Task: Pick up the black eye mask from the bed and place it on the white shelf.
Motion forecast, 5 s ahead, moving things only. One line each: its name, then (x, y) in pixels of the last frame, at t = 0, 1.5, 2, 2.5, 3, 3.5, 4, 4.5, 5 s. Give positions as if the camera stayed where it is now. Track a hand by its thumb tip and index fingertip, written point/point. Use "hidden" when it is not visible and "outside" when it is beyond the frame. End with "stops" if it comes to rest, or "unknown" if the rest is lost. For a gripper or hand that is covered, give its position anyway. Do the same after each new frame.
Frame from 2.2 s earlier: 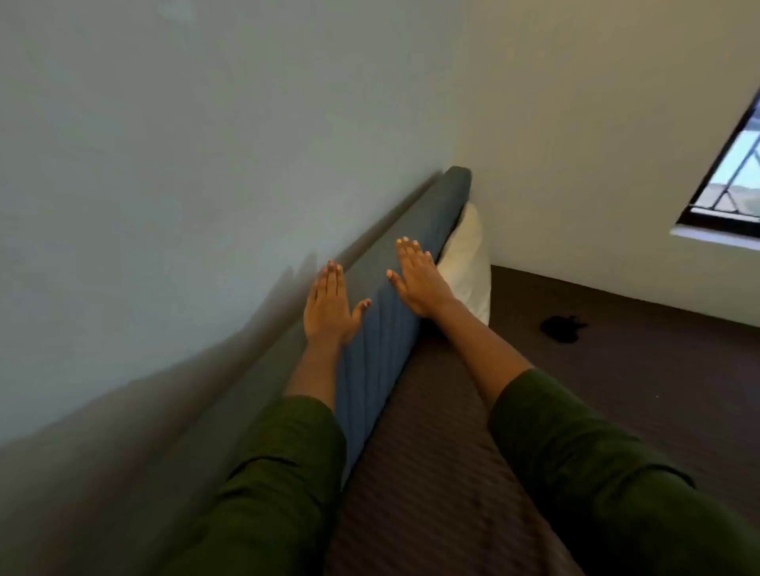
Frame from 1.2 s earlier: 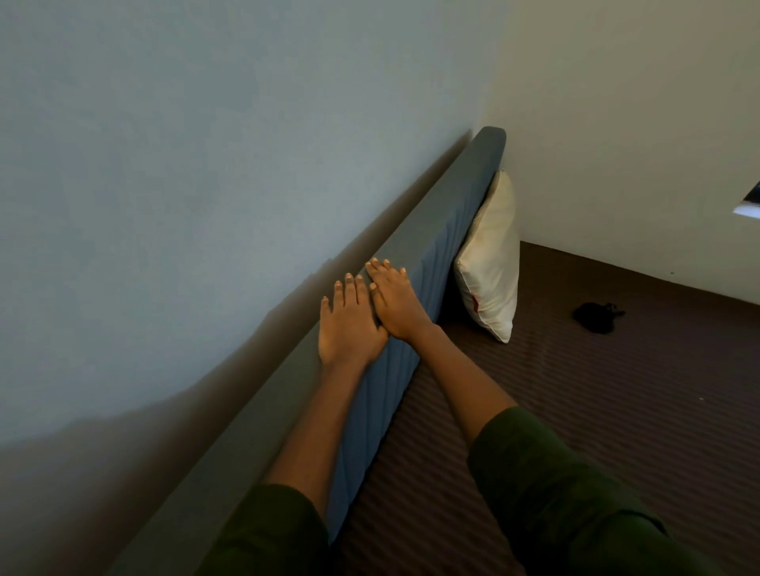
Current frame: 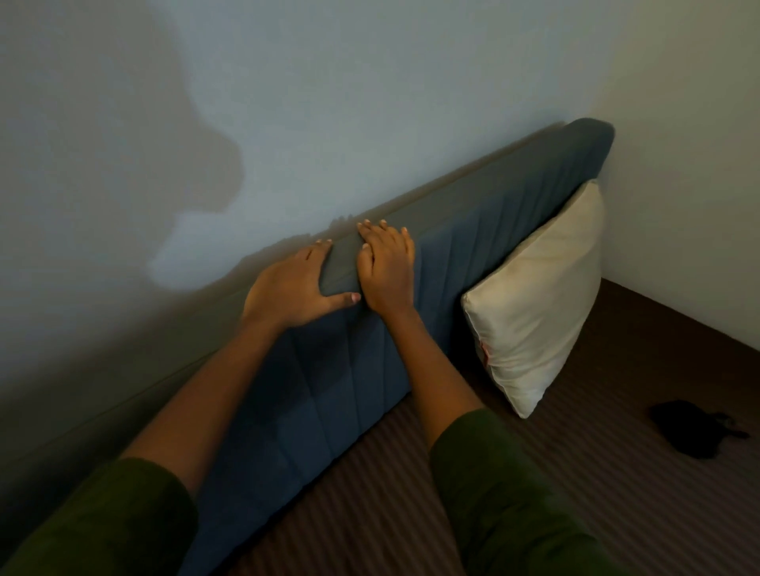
black eye mask: (689, 429) (689, 429) (689, 429) (689, 429) (680, 423) (685, 421) (682, 426) (685, 422) (633, 487)
left hand: (362, 296)/(331, 237) (425, 248)/(399, 211) (610, 313)/(606, 266) (595, 439)/(590, 379) (595, 424)/(584, 390) (597, 421)/(590, 387) (601, 422)/(593, 387) (566, 473)/(558, 441) (563, 472)/(556, 439)
right hand: (370, 247)/(362, 231) (416, 220)/(406, 213) (617, 309)/(622, 292) (656, 422)/(676, 406) (652, 424)/(669, 411) (657, 422)/(674, 407) (652, 428)/(671, 413) (659, 425)/(674, 412) (607, 495)/(623, 471)

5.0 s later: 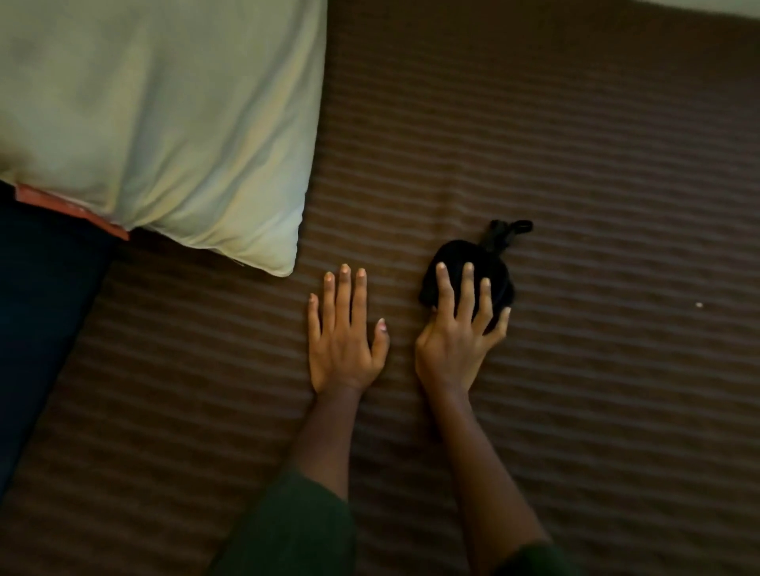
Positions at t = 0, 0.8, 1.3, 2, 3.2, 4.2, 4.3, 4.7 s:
black eye mask: (467, 279) (468, 287) (450, 350) (456, 353) outside hidden hidden hidden
left hand: (378, 319)/(354, 274) (367, 401)/(344, 349) (365, 401)/(343, 346) (371, 534)/(353, 459) outside/(302, 564) unknown
right hand: (440, 313)/(450, 267) (446, 321)/(450, 281) (421, 391)/(429, 344) (428, 397)/(430, 345) outside unknown

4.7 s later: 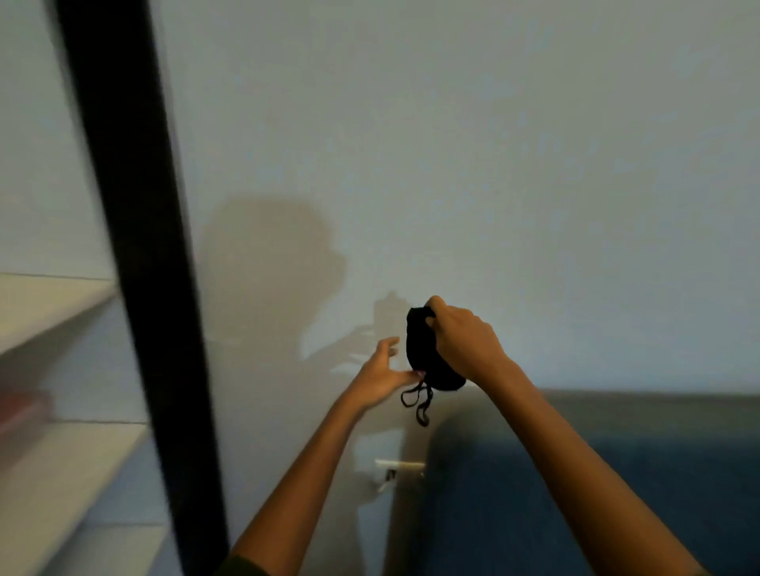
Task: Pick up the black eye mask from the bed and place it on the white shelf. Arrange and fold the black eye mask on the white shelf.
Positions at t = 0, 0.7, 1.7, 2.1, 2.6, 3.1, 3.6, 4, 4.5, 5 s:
black eye mask: (426, 348) outside outside outside hidden outside outside outside outside outside
left hand: (427, 372)/(399, 339) outside outside unknown
right hand: (433, 316)/(430, 313) outside outside outside unknown

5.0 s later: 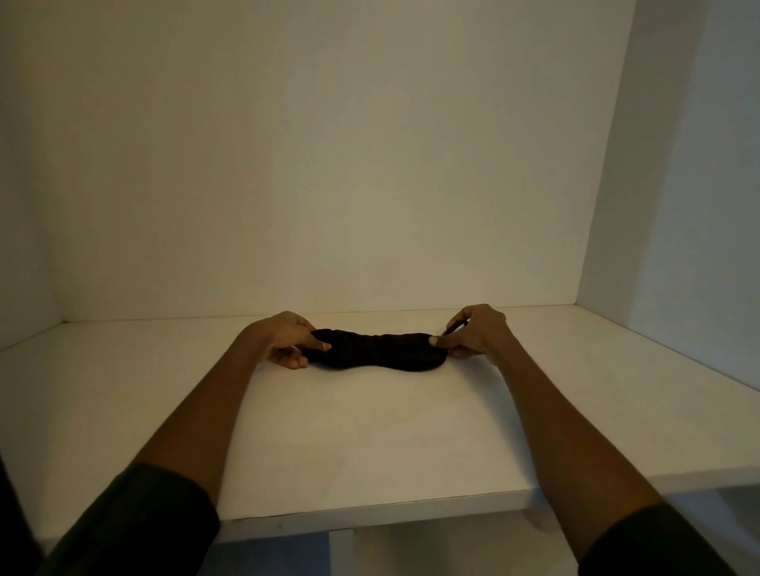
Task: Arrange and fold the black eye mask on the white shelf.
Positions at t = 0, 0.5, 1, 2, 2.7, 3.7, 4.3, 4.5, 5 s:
black eye mask: (375, 350) (376, 350) (375, 351) (400, 353) (387, 349) stops
left hand: (328, 349)/(322, 343) (328, 350)/(322, 341) (328, 350)/(322, 341) (410, 333)/(399, 302) (406, 359)/(379, 325) (405, 360)/(377, 326) (401, 361)/(373, 324) (406, 361)/(378, 317) (419, 364)/(365, 322)
right hand: (430, 343)/(450, 333) (419, 340)/(438, 336) (422, 336)/(452, 334) (436, 342)/(456, 335) (445, 349)/(464, 334) (433, 333)/(439, 326) (419, 328)/(437, 339) (413, 337)/(441, 336) (417, 340)/(451, 336)

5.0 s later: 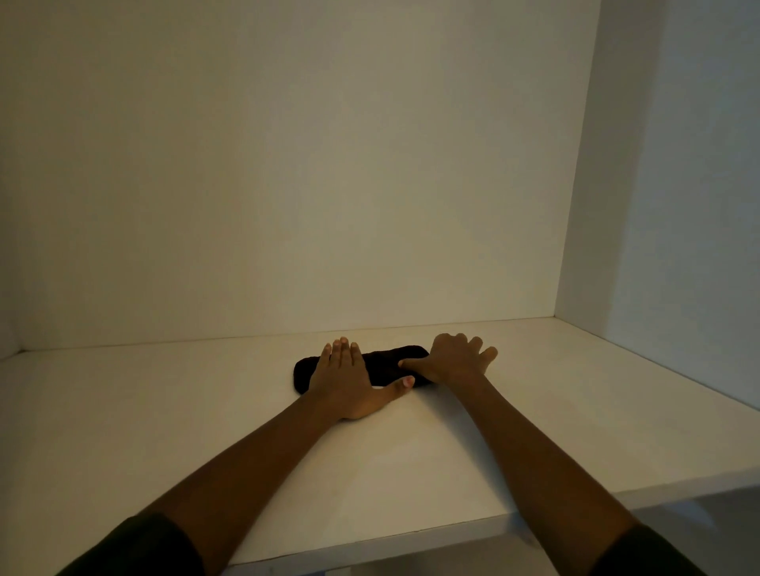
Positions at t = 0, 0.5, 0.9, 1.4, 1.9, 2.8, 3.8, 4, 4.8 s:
black eye mask: (374, 368) (376, 367) (383, 363) (387, 356) (367, 372) (355, 366) (364, 366) stops
left hand: (408, 383)/(351, 341) (409, 382)/(356, 346) (415, 381)/(365, 345) (400, 369)/(376, 343) (350, 369)/(354, 362) (345, 357)/(348, 358) (355, 369)/(346, 367) (347, 376)/(347, 370) (343, 344)/(356, 317)
right hand: (404, 359)/(438, 353) (410, 348)/(412, 333) (404, 330)/(407, 313) (404, 340)/(394, 288) (397, 378)/(382, 312) (350, 360)/(355, 339) (373, 371)/(366, 351) (373, 363)/(360, 337) (362, 369)/(372, 338)

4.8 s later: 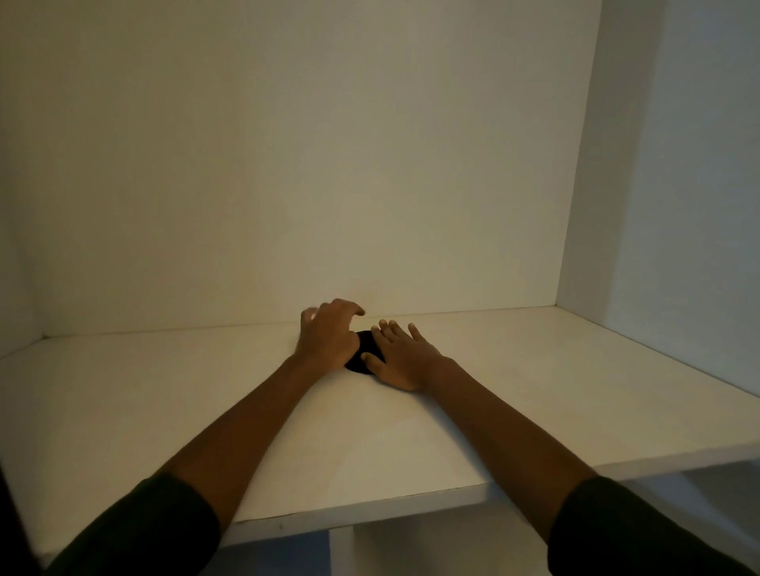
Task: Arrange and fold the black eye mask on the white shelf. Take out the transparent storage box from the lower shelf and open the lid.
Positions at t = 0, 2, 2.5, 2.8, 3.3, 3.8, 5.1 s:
transparent storage box with pink lid: hidden (585, 491) (579, 506) (575, 517) (567, 538) outside (546, 344)
left hand: (347, 330)/(360, 305) (516, 444)/(490, 469) (514, 434)/(481, 449) (510, 430)/(483, 455) (512, 445)/(488, 477) (527, 473)/(475, 464) (435, 324)/(441, 323)
right hand: (365, 354)/(376, 325) (532, 523)/(524, 480) unknown

